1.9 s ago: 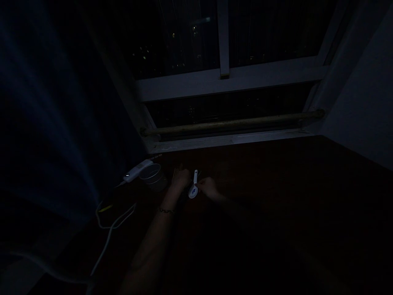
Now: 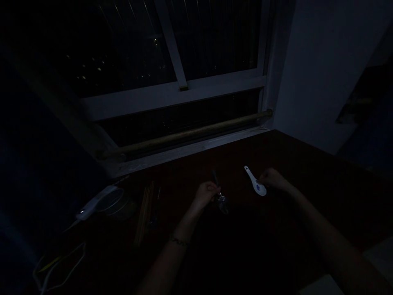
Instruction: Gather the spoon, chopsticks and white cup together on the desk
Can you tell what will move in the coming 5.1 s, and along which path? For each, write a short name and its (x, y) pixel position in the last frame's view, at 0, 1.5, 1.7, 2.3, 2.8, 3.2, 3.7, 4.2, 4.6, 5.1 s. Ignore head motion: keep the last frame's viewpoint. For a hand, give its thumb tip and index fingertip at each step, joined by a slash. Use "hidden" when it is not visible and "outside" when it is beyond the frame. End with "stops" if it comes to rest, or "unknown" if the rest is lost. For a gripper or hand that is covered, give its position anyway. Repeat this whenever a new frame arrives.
metal spoon: hidden (253, 188) (246, 184) stops
metal spoon: (155, 210) (155, 210) (155, 210) (163, 205) (169, 201) (219, 184) (239, 183) (246, 188) stops
right hand: (259, 181)/(261, 185) (263, 181)/(262, 182) (262, 178)/(262, 179) (240, 195)/(236, 193) (239, 196)/(235, 194) (237, 195)/(232, 194) (238, 204)/(234, 199) (238, 211)/(240, 203) (242, 208)/(241, 203) (243, 206)/(239, 202)

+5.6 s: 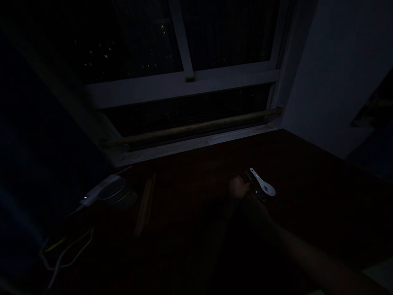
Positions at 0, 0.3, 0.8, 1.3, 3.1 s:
bundle of wooden chopsticks: (146, 204) (146, 204) (146, 204) (145, 206) (236, 190)
left hand: (248, 184)/(244, 183) (244, 178)/(239, 179) (171, 199)/(169, 198) (153, 211)/(143, 214) unknown
right hand: (247, 203)/(245, 200) (247, 204)/(246, 206) (225, 227)/(228, 225) (221, 232)/(230, 232) (227, 174)/(228, 169)

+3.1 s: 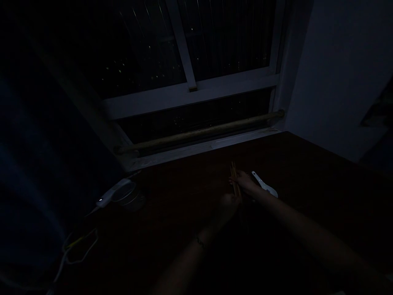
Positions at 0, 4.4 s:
bundle of wooden chopsticks: (237, 193) (226, 197)
right hand: (230, 177)/(231, 172) (245, 180)/(251, 179)

